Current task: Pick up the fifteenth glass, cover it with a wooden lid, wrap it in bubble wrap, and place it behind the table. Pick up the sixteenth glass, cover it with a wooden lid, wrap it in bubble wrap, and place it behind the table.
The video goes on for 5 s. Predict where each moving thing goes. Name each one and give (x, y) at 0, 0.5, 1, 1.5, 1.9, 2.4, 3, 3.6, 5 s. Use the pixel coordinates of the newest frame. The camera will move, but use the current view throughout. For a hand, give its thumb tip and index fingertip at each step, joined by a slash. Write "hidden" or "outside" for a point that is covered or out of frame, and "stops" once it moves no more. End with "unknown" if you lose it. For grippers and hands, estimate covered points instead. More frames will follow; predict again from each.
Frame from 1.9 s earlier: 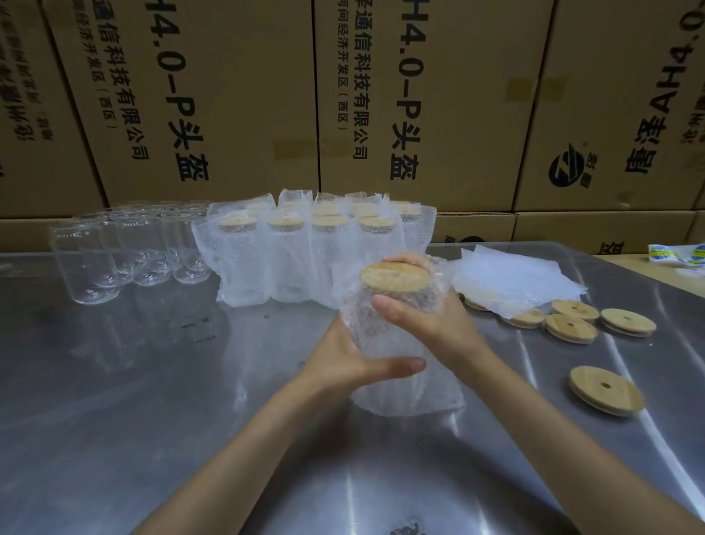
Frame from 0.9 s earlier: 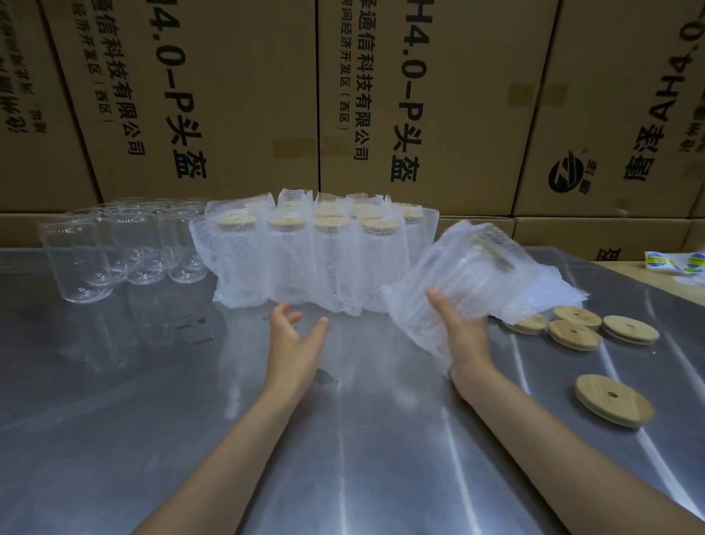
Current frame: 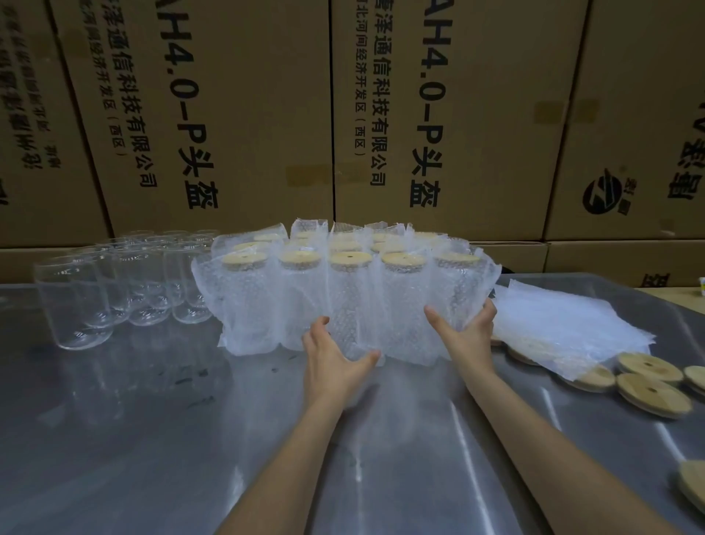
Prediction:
clear drinking glass: (73, 306) (73, 306) (73, 306) (73, 306) (73, 306) (62, 293) (98, 292) (215, 399) (440, 427)
left hand: (377, 348)/(327, 315) (366, 339)/(327, 317) (364, 342)/(326, 317) (343, 389)/(337, 360) (175, 340)/(175, 312) (107, 304)/(86, 250) (96, 312)/(108, 284) (178, 471)/(200, 450) (469, 467)/(417, 393)
right hand: (424, 307)/(478, 291) (414, 322)/(472, 287) (413, 323)/(475, 292) (388, 375)/(411, 335) (289, 456)/(305, 404) (286, 446)/(293, 395) (284, 447)/(292, 399) (290, 443)/(318, 363) (529, 369)/(462, 371)

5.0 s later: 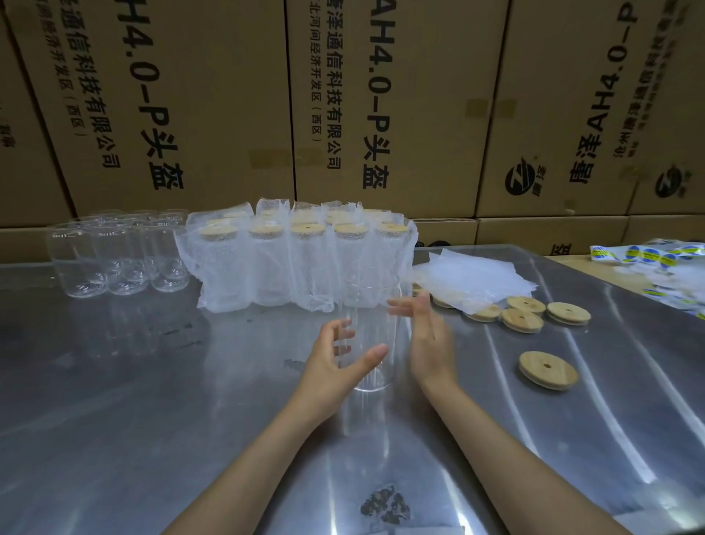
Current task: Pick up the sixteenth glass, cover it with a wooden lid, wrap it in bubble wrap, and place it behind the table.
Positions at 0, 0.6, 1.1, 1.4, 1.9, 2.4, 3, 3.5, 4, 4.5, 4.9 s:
round wooden lid: (548, 370) (510, 355) (417, 339) (434, 284) (371, 275) (371, 281) (375, 277) (376, 277) (371, 277) (375, 274) (378, 272)
bubble wrap bag: (471, 279) (471, 279) (471, 279) (471, 279) (471, 279) (471, 279) (471, 279) (470, 296) (474, 253) (378, 270) (282, 263)
left hand: (380, 348)/(354, 317) (381, 351)/(355, 315) (384, 351)/(356, 316) (382, 351)/(356, 318) (386, 350)/(360, 320) (386, 351)/(361, 322) (383, 352)/(361, 321) (385, 352)/(360, 319) (345, 305)/(317, 274) (341, 300)/(328, 280) (216, 275)/(251, 284)
right hand: (420, 291)/(385, 301) (436, 330)/(455, 329) (408, 342)/(415, 327) (410, 275)/(427, 262) (351, 274)/(351, 266) (349, 287)/(356, 277) (439, 318)/(444, 315) (455, 285)/(447, 270) (397, 254)/(384, 232) (324, 337)/(313, 332) (355, 290)/(352, 276)

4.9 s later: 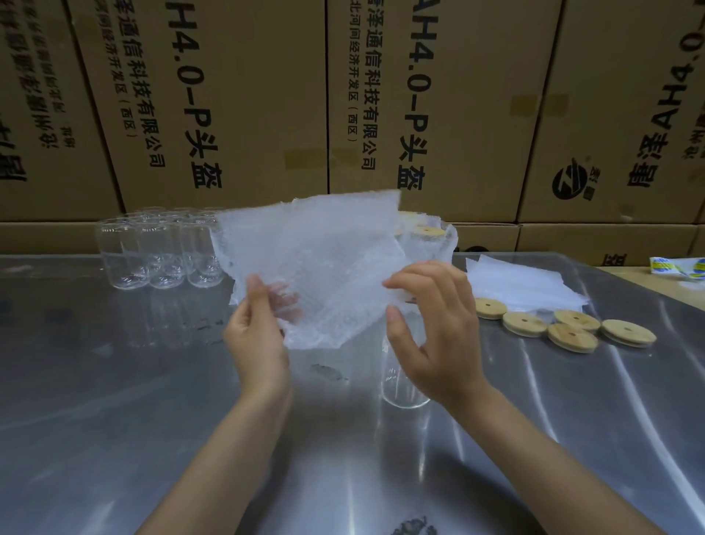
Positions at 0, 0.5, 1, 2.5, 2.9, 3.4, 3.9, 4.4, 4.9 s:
clear drinking glass: (404, 359) (415, 336) (453, 319) (416, 327) (391, 335) (394, 324) (388, 326) (385, 332) (386, 338)
round wooden lid: (416, 279) (419, 276) (491, 278) (464, 304) (439, 314) (450, 321) (450, 324) (444, 329) (441, 336)
bubble wrap bag: (314, 265) (300, 257) (317, 358) (324, 349) (320, 343) (360, 321) (371, 337) (374, 338) (381, 336)
left hand: (248, 275)/(282, 285) (278, 273)/(285, 266) (377, 361)/(350, 380) (352, 326)/(351, 329) (390, 340)/(385, 338) (393, 326)/(378, 293) (343, 314)/(349, 316) (370, 324)/(352, 303) (345, 315)/(349, 310)
right hand: (391, 298)/(388, 282) (390, 305)/(426, 265) (458, 280)/(496, 276) (444, 294)/(439, 294) (413, 305)/(413, 307) (436, 297)/(420, 299) (435, 299)/(415, 298) (418, 303)/(390, 309) (415, 308)/(396, 307)

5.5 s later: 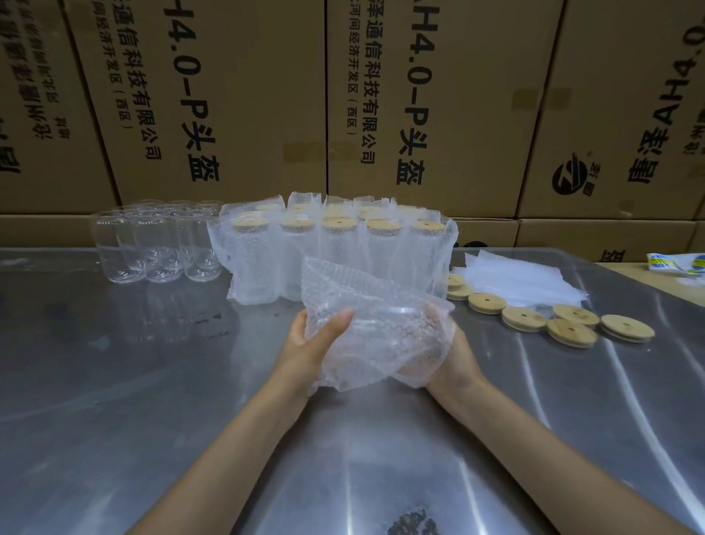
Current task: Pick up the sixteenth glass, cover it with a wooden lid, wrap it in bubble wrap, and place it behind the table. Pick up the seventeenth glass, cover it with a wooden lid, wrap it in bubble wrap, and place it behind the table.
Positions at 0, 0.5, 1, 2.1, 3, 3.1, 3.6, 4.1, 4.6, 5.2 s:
clear drinking glass: (380, 334) (385, 307) (407, 320) (387, 340) (446, 286) (445, 284) (436, 278) stops
round wooden lid: (436, 330) (434, 289) (456, 283) (394, 283) (452, 240) (450, 240) (440, 236) stops
bubble wrap bag: (374, 328) (368, 311) (396, 323) (387, 339) (444, 286) (443, 284) (435, 278) stops
left hand: (356, 311)/(337, 300) (345, 302)/(345, 306) (408, 340)/(373, 303) (427, 391)/(347, 298) (426, 337)/(369, 279) (424, 337)/(372, 279) (427, 334)/(387, 277) (427, 333)/(389, 278) (382, 340)/(371, 304) (198, 271)/(188, 241)
right hand: (418, 302)/(394, 304) (352, 326)/(326, 327) (439, 274)/(399, 275) (368, 336)/(379, 285) (416, 291)/(465, 271) (418, 289)/(468, 269) (412, 283)/(460, 263) (409, 284)/(460, 263) (395, 305)/(414, 274) (305, 343)/(307, 317)

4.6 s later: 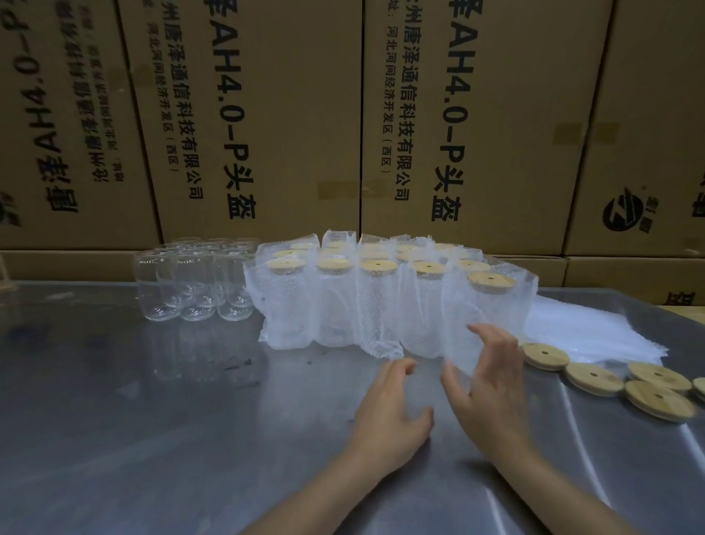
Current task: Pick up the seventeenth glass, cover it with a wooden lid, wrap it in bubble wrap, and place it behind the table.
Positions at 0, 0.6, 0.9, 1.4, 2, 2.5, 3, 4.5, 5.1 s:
clear drinking glass: (233, 287) (233, 287) (234, 285) (228, 285) (229, 327) (414, 401) (446, 408) (451, 409) (460, 416)
round wooden lid: (595, 378) (595, 378) (595, 378) (595, 378) (595, 378) (595, 378) (595, 378) (521, 306) (462, 334)
left hand: (431, 403)/(417, 359) (233, 313)/(225, 281) (240, 286)/(230, 248) (226, 285)/(230, 266) (256, 336)/(241, 340) (443, 366)/(424, 342) (477, 436)/(435, 371) (484, 433)/(439, 370) (495, 438)/(448, 374)
right hand: (446, 362)/(468, 327) (343, 402)/(344, 370) (340, 410)/(342, 408) (342, 406)/(343, 371) (346, 403)/(357, 371) (388, 435)/(419, 352) (429, 445)/(445, 370) (499, 310)/(505, 285) (450, 347)/(437, 324)

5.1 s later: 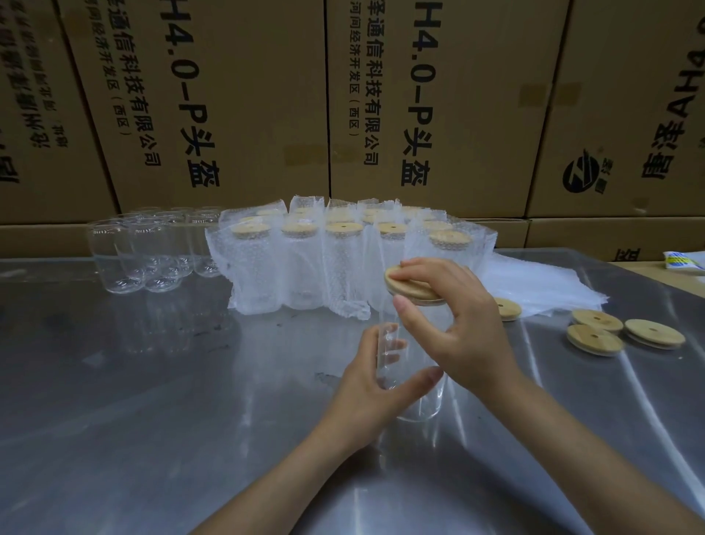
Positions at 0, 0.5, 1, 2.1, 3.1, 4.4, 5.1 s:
clear drinking glass: (413, 359) (413, 357) (415, 358) (418, 355) (412, 369) (468, 317) (434, 330)
round wooden lid: (416, 286) (417, 284) (416, 285) (418, 286) hidden (527, 301) (491, 309)
bubble wrap bag: (540, 285) (540, 285) (540, 285) (545, 282) (334, 227) (341, 378) (321, 377)
left hand: (441, 373)/(404, 323) (445, 374)/(405, 327) (440, 379)/(404, 327) (444, 376)/(410, 325) (337, 297)/(359, 294) (388, 384)/(392, 345) (380, 379)/(358, 387)
right hand: (401, 294)/(390, 274) (445, 297)/(438, 259) (518, 305)/(525, 291) (534, 277)/(539, 291) (388, 329)/(393, 301) (496, 289)/(526, 306) (468, 303)/(458, 296)

